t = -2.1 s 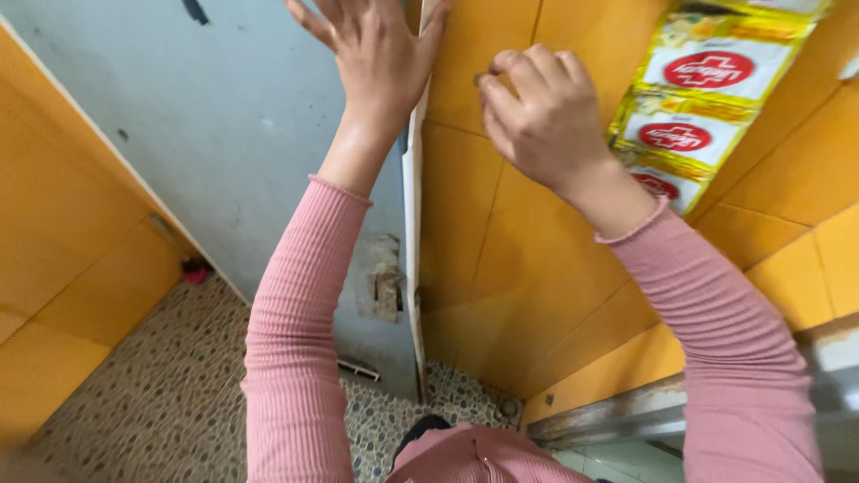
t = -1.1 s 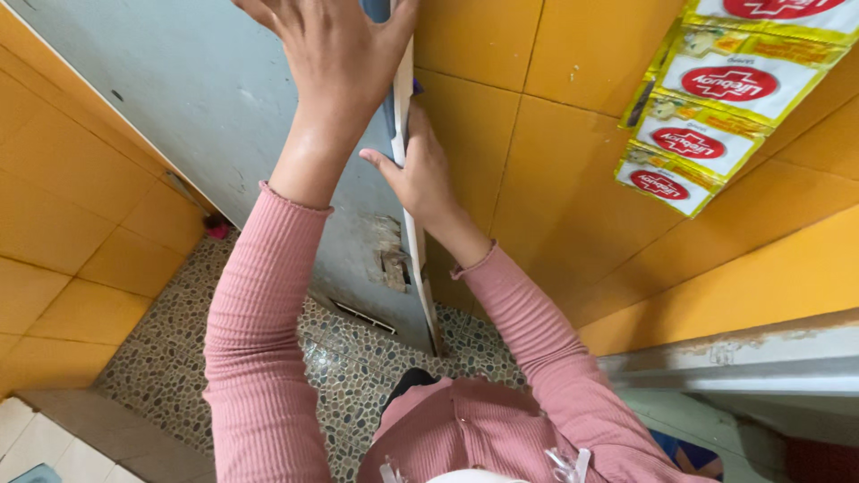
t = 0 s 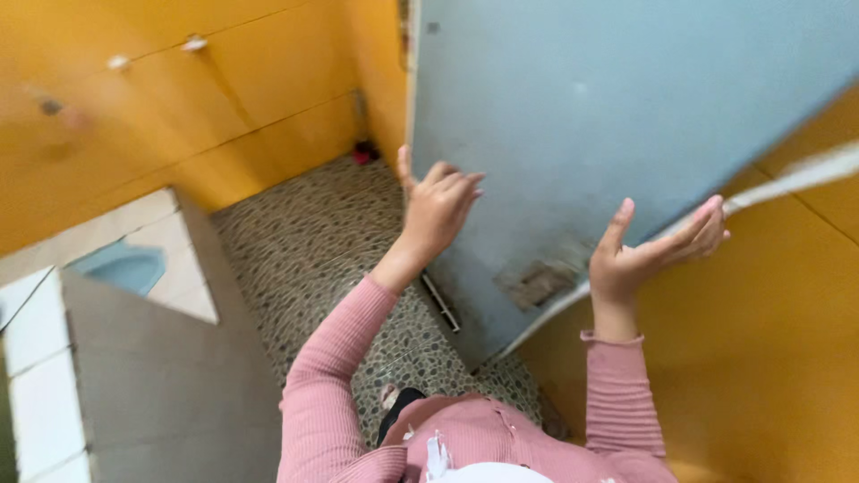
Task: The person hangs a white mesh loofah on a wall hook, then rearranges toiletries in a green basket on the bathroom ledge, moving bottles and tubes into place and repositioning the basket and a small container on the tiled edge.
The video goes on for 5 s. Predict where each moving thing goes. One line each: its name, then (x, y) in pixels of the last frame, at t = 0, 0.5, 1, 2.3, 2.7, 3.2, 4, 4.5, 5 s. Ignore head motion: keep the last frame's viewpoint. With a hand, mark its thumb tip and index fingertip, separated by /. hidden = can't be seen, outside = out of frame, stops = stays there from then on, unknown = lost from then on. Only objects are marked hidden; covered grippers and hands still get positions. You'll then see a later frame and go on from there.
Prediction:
left hand: (479, 191)/(481, 176) (208, 344)/(195, 336) outside outside outside outside outside outside outside
right hand: (624, 213)/(709, 215) (344, 218)/(354, 183) (214, 281)/(196, 247) (45, 441)/(29, 445) outside outside outside outside outside

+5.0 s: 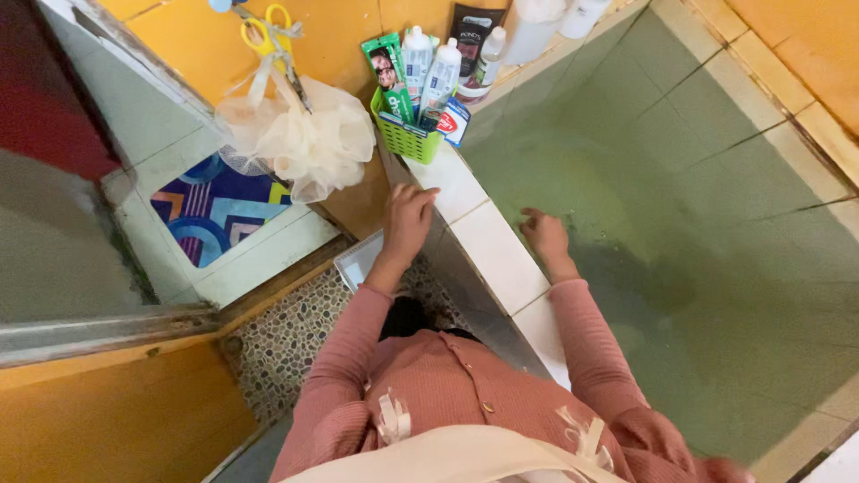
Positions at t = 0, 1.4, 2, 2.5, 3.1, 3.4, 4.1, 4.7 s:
green plastic basket: (407, 134) (407, 134) (407, 134) (407, 134) (424, 136) (427, 136) (426, 136) (414, 120)
green Closeup toothpaste tube: (389, 76) (389, 76) (389, 76) (389, 76) (389, 76) (389, 76) (389, 76) (398, 113)
left hand: (431, 202)/(439, 192) (393, 178)/(391, 157) (402, 170)/(398, 152) (404, 170)/(393, 140) (417, 188)/(404, 144) (423, 206)/(409, 155) (426, 212)/(426, 173) (412, 172)/(411, 134)
right hand: (519, 226)/(522, 210) (478, 160)/(496, 139) (451, 215)/(481, 189) (434, 201)/(469, 173) (431, 180)/(474, 142) (423, 177)/(477, 138) (440, 178)/(476, 132) (385, 132)/(406, 105)

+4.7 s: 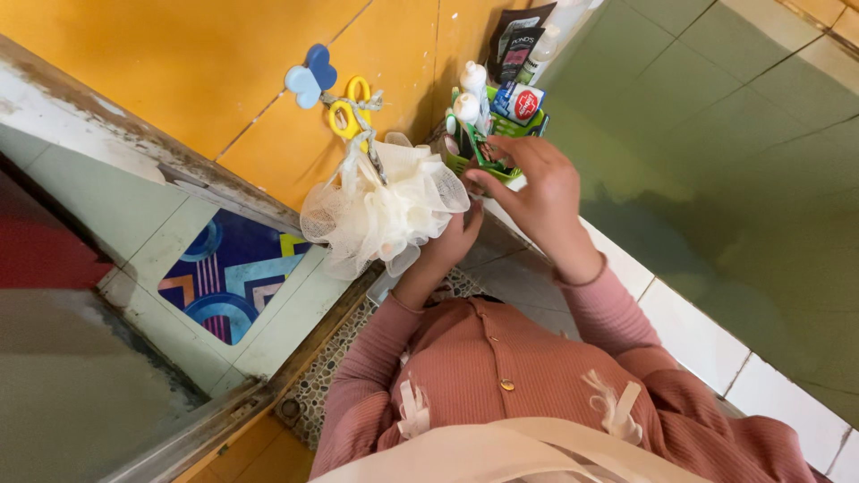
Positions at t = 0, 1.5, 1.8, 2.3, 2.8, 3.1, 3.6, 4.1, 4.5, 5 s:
green plastic basket: (491, 150) (488, 169) stops
green Closeup toothpaste tube: (483, 150) (519, 111) (531, 100) stops
white and yellow toothpaste tube: (475, 82) (475, 82) (475, 82) (474, 98) (496, 122) (497, 130) (491, 126) stops
blue razor: (537, 127) hidden hidden hidden hidden hidden hidden hidden (526, 150) (523, 148)
right hand: (471, 174)/(492, 140) (541, 76)/(546, 54) (485, 82)/(478, 39) (477, 104)/(459, 50) (498, 134)/(486, 72) (506, 143)/(484, 86) (504, 164)/(506, 104) (497, 154)/(493, 86) (544, 131)/(552, 83) (535, 132)/(552, 103)

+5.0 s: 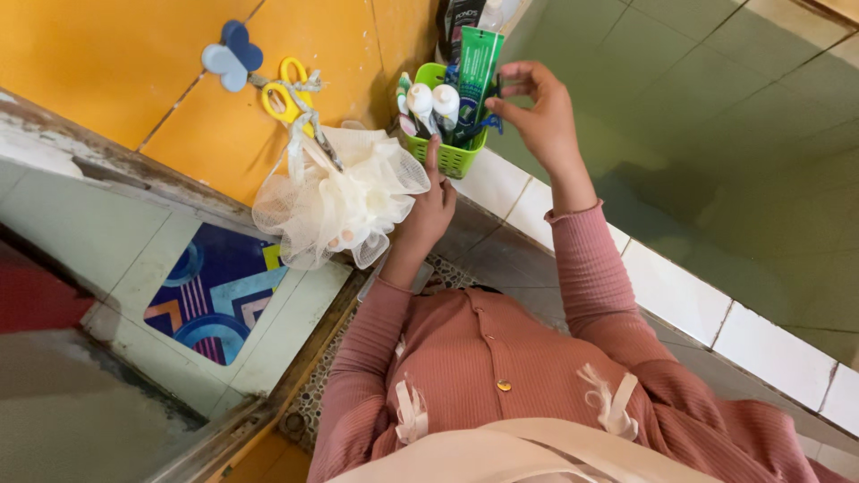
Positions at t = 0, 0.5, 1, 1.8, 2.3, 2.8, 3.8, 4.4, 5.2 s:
green plastic basket: (447, 145) (446, 145) (445, 146) (446, 151) (447, 145) (445, 145) (448, 132) (448, 125) (444, 140)
white toothpaste tube: (420, 103) (420, 103) (420, 103) (422, 99) (448, 100) (462, 131) (469, 128) (461, 122) (461, 149)
white and yellow toothpaste tube: (446, 103) (446, 103) (446, 103) (446, 103) (471, 92) (468, 95) (464, 101) (457, 87) (438, 44)
left hand: (443, 182)/(431, 135) (444, 178)/(438, 146) (444, 175)/(435, 135) (439, 177)/(439, 136) (440, 176)/(438, 135) (451, 179)/(423, 129) (484, 141)/(453, 103) (485, 128)/(450, 125) (482, 155)/(445, 127)
right hand: (493, 106)/(506, 76) (486, 106)/(501, 76) (483, 115)/(496, 86) (416, 128)/(408, 73) (448, 123)/(431, 67) (472, 155)/(435, 99) (474, 120)/(453, 84) (464, 109)/(451, 69) (434, 116)/(438, 76)

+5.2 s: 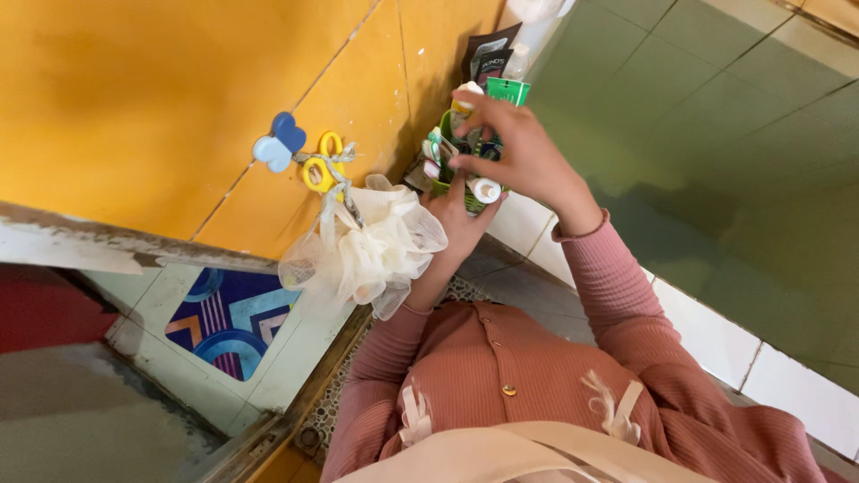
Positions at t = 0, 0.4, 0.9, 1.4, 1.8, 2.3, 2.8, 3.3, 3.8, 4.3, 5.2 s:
white toothpaste tube: (485, 190) (488, 190) (489, 184) (484, 183) (471, 161) (466, 171) (467, 185) stops
small cream MW-3 tube: (450, 150) (453, 140) (455, 128) (513, 96) (526, 115) (471, 142) (464, 160) stops
green and white toothbrush: (428, 149) (428, 149) (428, 149) (428, 149) (428, 149) (428, 149) (428, 149) (428, 149) (432, 149) (437, 151) (441, 162)
left hand: (505, 196)/(468, 168) (508, 196)/(481, 176) (507, 194)/(475, 164) (503, 190)/(472, 167) (488, 167)/(458, 157) (482, 180)/(454, 169) (481, 194)/(452, 182) (436, 182)/(414, 156) (425, 165)/(420, 152) (439, 180)/(430, 163) (431, 171)/(424, 151)
right hand: (460, 164)/(464, 127) (459, 151)/(450, 98) (469, 114)/(474, 68) (546, 90)/(587, 55) (557, 100)/(596, 64) (487, 136)/(494, 99) (478, 137)/(475, 104) (452, 107)/(429, 90) (445, 144)/(425, 128) (445, 153)/(423, 141) (435, 151)/(426, 146)

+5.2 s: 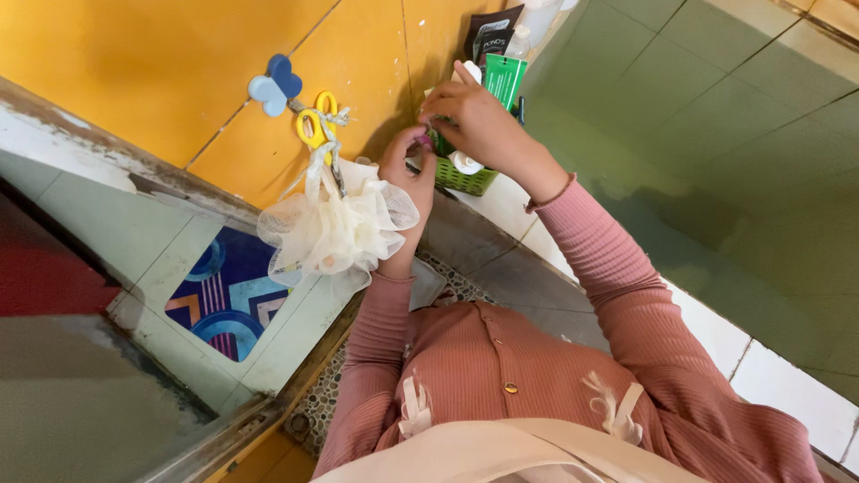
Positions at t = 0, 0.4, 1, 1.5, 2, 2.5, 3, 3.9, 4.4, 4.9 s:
left hand: (430, 148)/(423, 127) (433, 150)/(409, 117) (428, 143)/(426, 105) (427, 144)/(416, 109) (440, 148)/(415, 116) (589, 217)/(605, 207) (576, 202)/(575, 202) (591, 210)/(592, 204) (530, 201)/(538, 199) (491, 203)/(412, 177)
right hand: (434, 127)/(426, 122) (436, 124)/(414, 117) (436, 106)/(430, 98) (433, 117)/(429, 102) (483, 136)/(483, 103) (636, 255)/(640, 257) (631, 257)/(629, 255) (630, 255)/(628, 252) (616, 228)/(619, 225) (532, 231)/(529, 191)

